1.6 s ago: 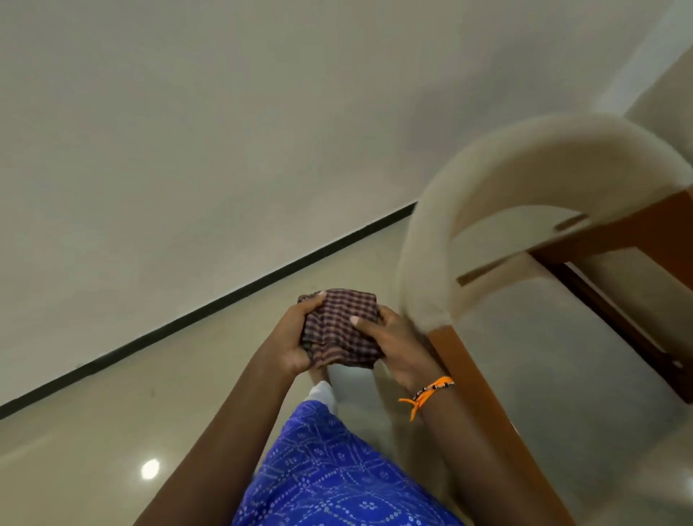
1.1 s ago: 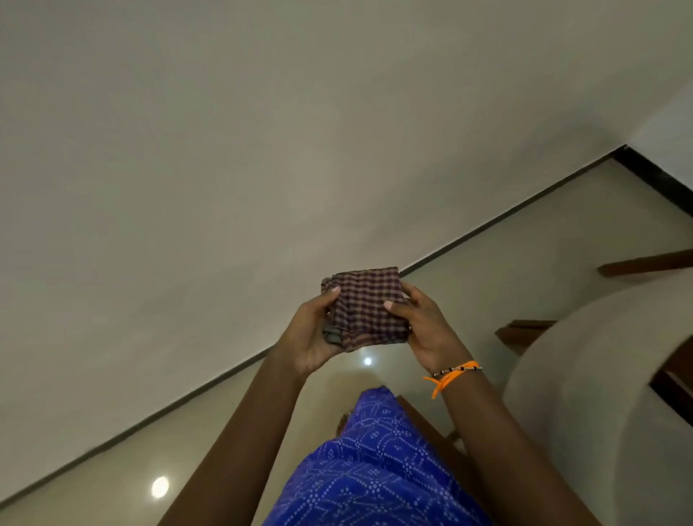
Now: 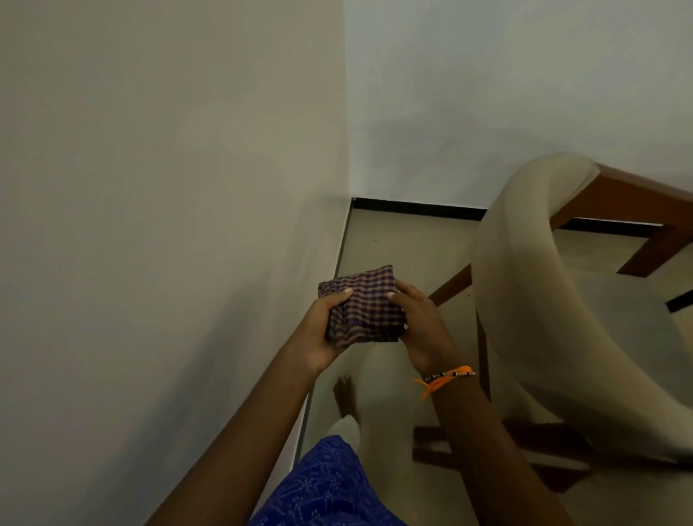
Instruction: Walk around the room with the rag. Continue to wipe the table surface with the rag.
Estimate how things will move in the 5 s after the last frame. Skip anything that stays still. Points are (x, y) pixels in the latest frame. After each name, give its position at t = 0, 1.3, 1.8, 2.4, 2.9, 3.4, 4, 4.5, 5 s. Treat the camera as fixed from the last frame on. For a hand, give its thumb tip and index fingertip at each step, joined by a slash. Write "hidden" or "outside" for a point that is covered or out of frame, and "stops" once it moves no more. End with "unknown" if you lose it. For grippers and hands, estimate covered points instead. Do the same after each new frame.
checkered rag: (363, 307) (578, 92) outside outside outside outside outside outside outside
left hand: (354, 296)/(368, 296) (591, 69)/(596, 82) outside outside outside outside outside outside outside
right hand: (388, 296)/(380, 278) (592, 99)/(587, 104) outside outside outside outside outside outside outside

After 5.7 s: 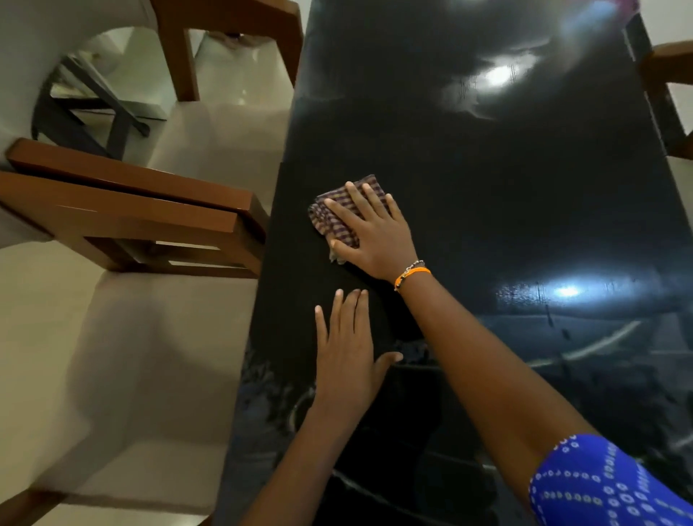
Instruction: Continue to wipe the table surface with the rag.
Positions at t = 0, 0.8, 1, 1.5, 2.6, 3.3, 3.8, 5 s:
checkered rag: (346, 214) (677, 241) (644, 245) (557, 273) (456, 298) (316, 316) (331, 351) (241, 488)
left hand: (401, 342)/(360, 280) (529, 369)/(494, 297) (525, 368)/(492, 296) (553, 383)/(519, 323) (400, 401)/(356, 350) (257, 432)/(226, 398) (242, 431)/(226, 396) (196, 525)/(221, 521)
right hand: (335, 241)/(332, 200) (651, 249)/(673, 223) (607, 256)/(631, 227) (540, 302)/(541, 259) (420, 316)/(434, 273) (303, 353)/(299, 304) (304, 391)/(307, 337) outside/(208, 491)

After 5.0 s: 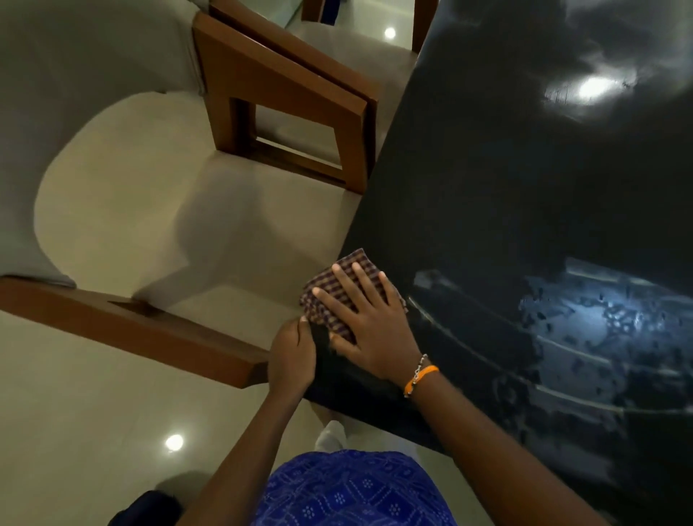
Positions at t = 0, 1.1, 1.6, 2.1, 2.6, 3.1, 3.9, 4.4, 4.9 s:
checkered rag: (345, 293) (439, 277) (575, 316) (580, 308) (523, 258) outside outside outside (469, 297)
left hand: (300, 316)/(313, 326) (322, 311)/(323, 314) (504, 376)/(483, 400) (511, 388)/(489, 409) (539, 392)/(517, 411) (573, 398)/(559, 419) (612, 418)/(591, 437) (615, 418)/(586, 436) (422, 376)/(406, 398)
right hand: (329, 331)/(320, 288) (404, 292)/(421, 254) (549, 340)/(562, 297) (538, 317)/(566, 280) (498, 282)/(499, 243) outside outside outside (433, 315)/(451, 274)

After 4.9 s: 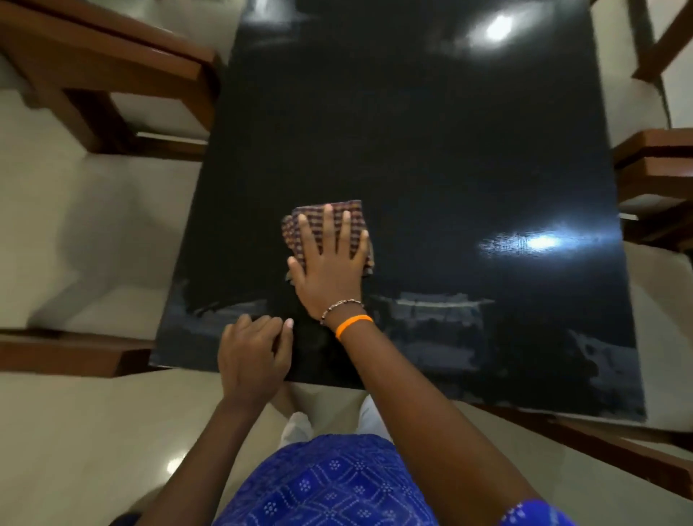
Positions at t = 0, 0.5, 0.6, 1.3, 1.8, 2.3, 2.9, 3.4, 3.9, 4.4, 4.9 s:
checkered rag: (327, 235) (388, 247) (418, 250) (187, 232) (201, 329) (359, 305) (230, 338) (521, 374) (393, 337) (506, 310) (563, 336)
left hand: (285, 320)/(276, 345) (230, 325)/(222, 350) (230, 324)/(223, 349) (132, 360)/(144, 357) (171, 386)/(194, 369) (187, 366)/(195, 364) (209, 372)/(223, 364) (322, 389)/(342, 386) (350, 403)/(368, 395) (410, 423)/(421, 397) (470, 436)/(474, 404)
right hand: (295, 261)/(305, 218) (367, 279)/(375, 235) (390, 274)/(408, 235) (176, 266)/(162, 232) (197, 367)/(179, 328) (325, 325)/(349, 281) (220, 389)/(203, 340) (499, 408)/(509, 352) (347, 351)/(370, 310) (482, 327)/(489, 288) (525, 337)/(553, 303)

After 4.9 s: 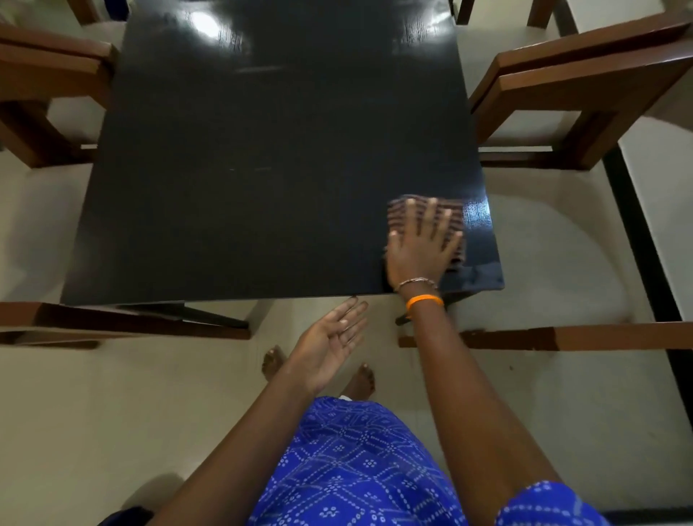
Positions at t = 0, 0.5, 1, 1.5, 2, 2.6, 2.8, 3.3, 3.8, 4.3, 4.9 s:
checkered rag: (426, 228) (451, 255) (491, 268) (423, 288) (265, 305) (302, 280) (297, 284) (116, 289) (104, 294) (238, 285) (372, 280)
left hand: (346, 320)/(356, 298) (384, 315)/(395, 296) (392, 319)/(398, 299) (337, 326)/(348, 306) (229, 344)/(248, 332) (192, 350)/(213, 327) (168, 349)/(187, 325) (119, 354)/(138, 330) (112, 350)/(128, 329) (184, 324)/(194, 305) (323, 311)/(332, 300)
right hand: (395, 235)/(413, 201) (431, 284)/(432, 249) (479, 280)/(508, 257) (399, 292)/(441, 283) (241, 325)/(273, 289) (289, 305)/(306, 256) (276, 319)/(299, 262) (116, 307)/(113, 273) (102, 311)/(98, 278) (248, 302)/(226, 273) (375, 297)/(359, 267)

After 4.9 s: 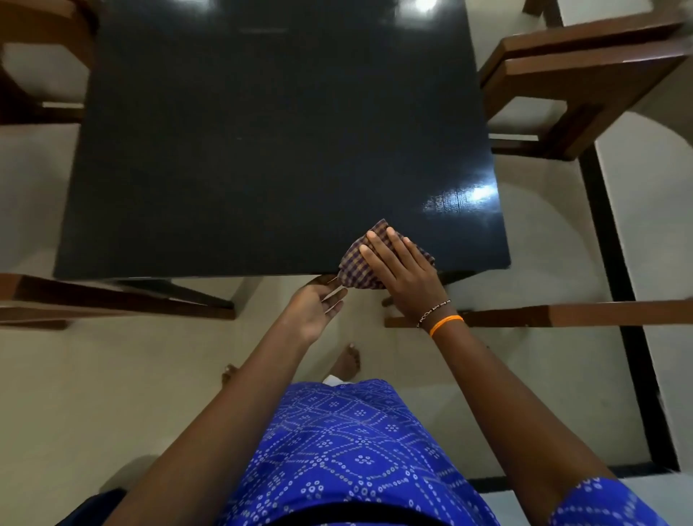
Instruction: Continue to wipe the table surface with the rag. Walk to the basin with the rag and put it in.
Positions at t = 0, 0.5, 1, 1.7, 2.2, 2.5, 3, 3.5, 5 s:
checkered rag: (381, 258) (477, 257) (531, 270) (658, 361) outside outside outside outside outside
left hand: (332, 289)/(342, 277) (406, 304)/(420, 287) (469, 285)/(479, 278) (685, 383)/(692, 379) outside outside outside outside outside
right hand: (383, 276)/(369, 245) (484, 270)/(471, 240) (525, 295)/(537, 272) (636, 381)/(684, 351) outside outside outside outside outside

